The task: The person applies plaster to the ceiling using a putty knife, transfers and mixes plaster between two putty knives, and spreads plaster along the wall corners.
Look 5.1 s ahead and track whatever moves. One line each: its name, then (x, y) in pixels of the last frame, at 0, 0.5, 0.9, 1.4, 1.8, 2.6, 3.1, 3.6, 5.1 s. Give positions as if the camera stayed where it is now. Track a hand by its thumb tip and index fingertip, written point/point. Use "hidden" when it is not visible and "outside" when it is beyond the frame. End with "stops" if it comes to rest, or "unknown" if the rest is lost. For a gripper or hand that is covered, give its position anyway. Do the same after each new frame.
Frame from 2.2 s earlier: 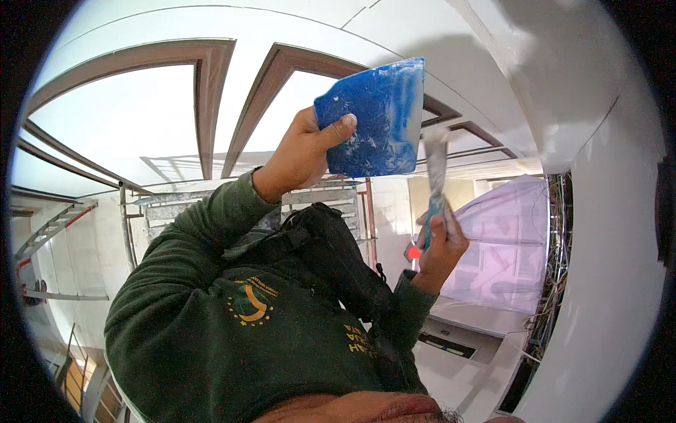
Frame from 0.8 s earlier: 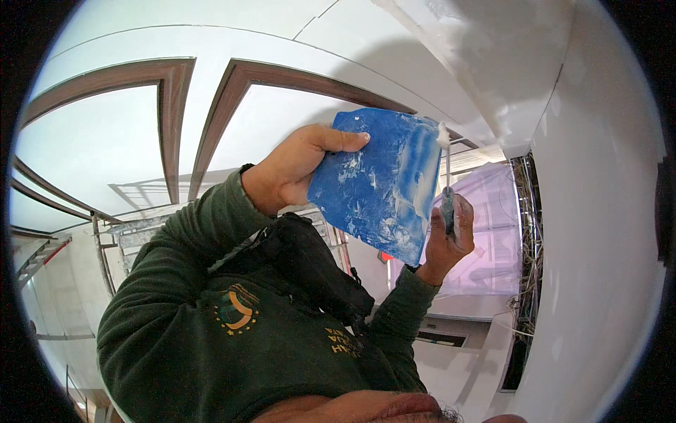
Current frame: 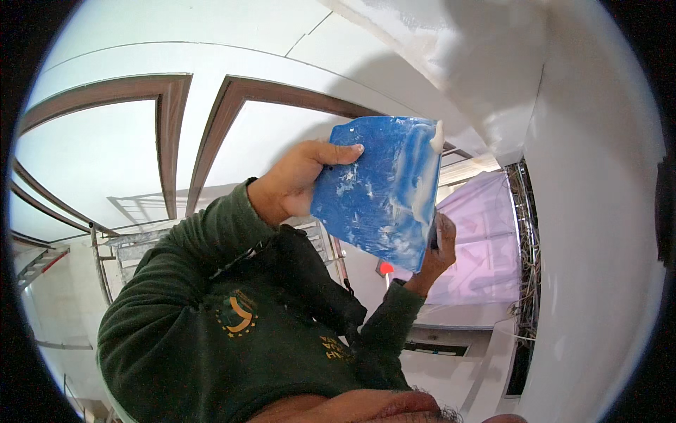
wide blue plastic scraper: (381, 190) (437, 192) (476, 187) (528, 138) (548, 101) (562, 78) (553, 80) (562, 96) hidden
metal putty knife with teal handle: (434, 231) (413, 228) (388, 224) (311, 160) (218, 169) (203, 162) (202, 164) (204, 174) (175, 171)
left hand: (362, 148)/(383, 158) (413, 167)/(430, 178) (447, 175)/(453, 177) (354, 148)/(370, 138) (236, 146)/(252, 144) (216, 139)/(232, 132) (214, 142)/(229, 133) (216, 149)/(230, 143) (182, 144)/(195, 136)
right hand: (423, 228)/(435, 219) (391, 230)/(406, 217) (453, 239)/(462, 219) (513, 137)/(531, 133) (530, 71)/(525, 77) (559, 43)/(557, 49) (515, 27)/(534, 32) (543, 63)/(547, 72) unknown

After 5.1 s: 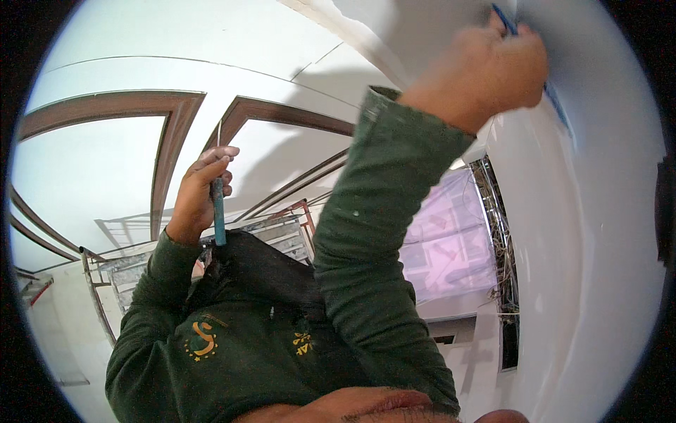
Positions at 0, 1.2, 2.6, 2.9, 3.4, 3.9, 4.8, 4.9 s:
wide blue plastic scraper: (537, 69) (523, 112) (564, 96) (587, 75) (499, 143) (513, 136) (543, 52) (544, 64)
metal putty knife with teal handle: (218, 185) (187, 176) (165, 187) (174, 185) (184, 195) (194, 203) (181, 203) (182, 205)
left hand: (226, 160)/(235, 153) (188, 152)/(193, 142) (166, 160)/(171, 150) (176, 158)/(180, 147) (183, 171)/(188, 163) (196, 178)/(199, 172) (180, 180)/(185, 171) (182, 181)/(186, 172)
right hand: (527, 52)/(526, 43) (507, 87)/(512, 90) (506, 1)/outside outside (488, 131)/(493, 123) (508, 127)/(505, 119) (544, 36)/(538, 20) (534, 46)/(539, 30)

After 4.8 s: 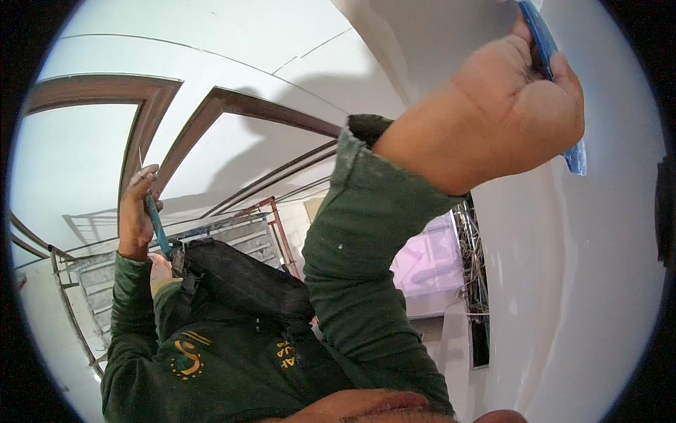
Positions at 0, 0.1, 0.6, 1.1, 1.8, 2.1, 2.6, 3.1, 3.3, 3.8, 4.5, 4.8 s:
wide blue plastic scraper: (551, 74) (554, 88) (472, 175) (471, 172) (470, 170) (473, 180) (502, 158) (499, 210) (421, 197) (349, 172) (360, 171) (354, 175)
metal putty knife with teal handle: (149, 202) (150, 203) (183, 204) (197, 211) (201, 201) (210, 186) (198, 177) (206, 174) (236, 179) (293, 202) (312, 187) (309, 205)
left hand: (149, 176)/(154, 167) (150, 177)/(155, 167) (185, 188)/(190, 173) (201, 197)/(204, 187) (208, 181)/(212, 170) (218, 168)/(224, 159) (206, 163)/(215, 151) (212, 166)/(223, 149) (240, 176)/(256, 159) (317, 173)/(317, 166) (329, 171)/(329, 162) (333, 174)/(330, 169)
right hand: (557, 61)/(551, 43) (551, 71)/(552, 54) (467, 177)/(473, 165) (473, 181)/(476, 167) (468, 185)/(473, 169) (471, 197)/(477, 182) (501, 181)/(508, 166) (483, 246)/(499, 217) (407, 218)/(420, 192) (334, 197)/(339, 179) (324, 206)/(322, 189) (305, 204)/(299, 204)

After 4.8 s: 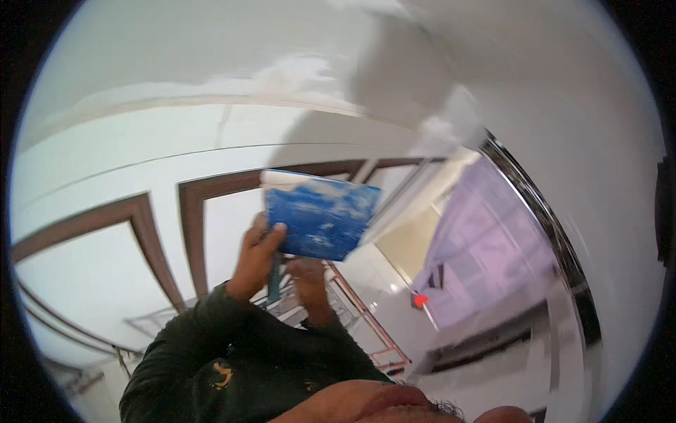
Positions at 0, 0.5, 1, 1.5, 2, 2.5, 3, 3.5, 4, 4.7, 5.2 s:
wide blue plastic scraper: (319, 215) (367, 255) (320, 247) (312, 255) (316, 285) (304, 274) (299, 260) (307, 263) (304, 228) (263, 230) (294, 215)
metal putty knife with teal handle: (275, 270) (321, 285) (351, 289) (357, 302) (352, 338) (335, 325) (317, 309) (329, 295) (349, 295) (345, 246) (349, 267)
left hand: (284, 225)/(290, 220) (331, 247)/(341, 250) (294, 252)/(297, 251) (286, 257)/(291, 253) (292, 266)/(306, 272) (289, 265)/(296, 265) (282, 254)/(292, 257) (288, 258)/(299, 262) (288, 233)/(294, 229) (242, 236)/(256, 232) (275, 226)/(282, 219)
right hand: (290, 265)/(289, 266) (316, 289)/(319, 277) (345, 303)/(341, 296) (351, 314)/(350, 306) (347, 345)/(345, 339) (344, 320)/(336, 320) (324, 310)/(315, 310) (332, 303)/(325, 297) (351, 304)/(341, 297) (346, 261)/(334, 250) (345, 276)/(343, 266)

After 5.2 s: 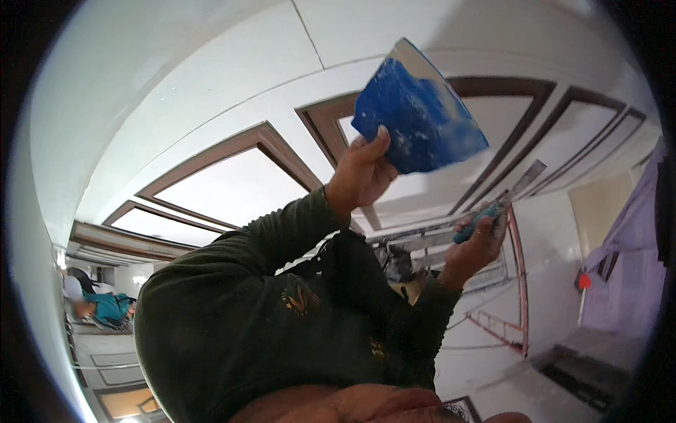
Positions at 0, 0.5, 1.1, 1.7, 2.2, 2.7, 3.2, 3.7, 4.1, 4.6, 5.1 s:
wide blue plastic scraper: (415, 111) (395, 221) (331, 265) (325, 279) (324, 278) (322, 275) (341, 242) (361, 224) (382, 208) (399, 182) (407, 193)
metal putty knife with teal handle: (501, 203) (417, 270) (364, 287) (360, 290) (362, 293) (363, 289) (368, 247) (395, 243) (428, 254) (428, 223) (439, 226)
left hand: (380, 124)/(402, 117) (377, 212)/(388, 221) (319, 264)/(329, 269) (314, 280)/(324, 282) (315, 281)/(323, 282) (312, 276)/(316, 278) (326, 234)/(331, 239) (344, 210)/(352, 216) (362, 194)/(372, 200) (387, 191)/(394, 186) (389, 200)/(395, 201)
right hand: (488, 214)/(494, 199) (414, 280)/(419, 277) (363, 295)/(366, 293) (356, 293)/(359, 295) (364, 296)/(361, 297) (370, 291)/(365, 290) (378, 260)/(376, 251) (406, 258)/(404, 243) (429, 265)/(434, 251) (436, 244)/(435, 236) (451, 246)/(447, 237)

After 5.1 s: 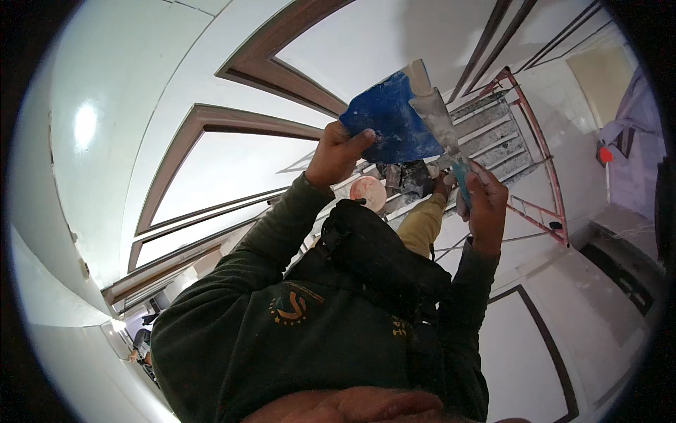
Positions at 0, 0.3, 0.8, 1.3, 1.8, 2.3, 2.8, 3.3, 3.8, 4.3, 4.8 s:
wide blue plastic scraper: (393, 114) (404, 129) (408, 123) (436, 114) (451, 108) (435, 91) (503, 100) (528, 90) (481, 42) (496, 36) (484, 23)
metal putty knife with teal handle: (449, 147) (454, 122) (491, 168) (507, 168) (450, 199) (468, 175) (491, 164) (498, 137) (458, 88) (473, 76) (467, 61)
left hand: (372, 131)/(380, 127) (379, 139)/(386, 136) (369, 114)/(387, 108) (388, 109)/(414, 104) (406, 106)/(431, 105) (397, 89)/(420, 93) (468, 87)/(484, 93) (499, 72)/(504, 83) (459, 32)/(465, 45) (477, 22)/(480, 35) (467, 12)/(470, 22)
right hand: (470, 173)/(462, 159) (474, 154)/(466, 138) (492, 188)/(505, 168) (495, 202)/(510, 178) (456, 194)/(457, 181) (473, 182)/(463, 163) (502, 166)/(497, 153) (494, 148)/(489, 136) (536, 222)/(533, 217) (536, 237)/(534, 232) (545, 244)/(540, 241)

